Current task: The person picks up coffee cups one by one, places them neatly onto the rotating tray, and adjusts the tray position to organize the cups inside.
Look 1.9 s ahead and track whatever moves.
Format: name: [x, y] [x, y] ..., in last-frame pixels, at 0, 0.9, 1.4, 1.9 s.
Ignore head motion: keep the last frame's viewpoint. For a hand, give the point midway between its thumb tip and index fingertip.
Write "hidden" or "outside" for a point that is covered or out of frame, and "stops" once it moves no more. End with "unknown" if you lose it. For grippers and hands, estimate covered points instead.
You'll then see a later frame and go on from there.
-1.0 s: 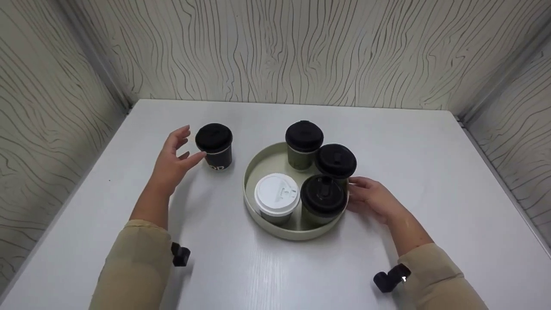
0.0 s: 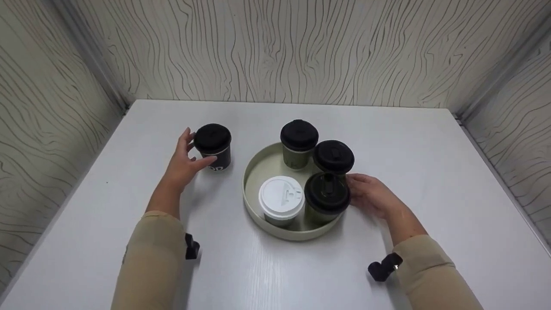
left hand: [209, 150] [215, 148] [216, 148] [221, 151]

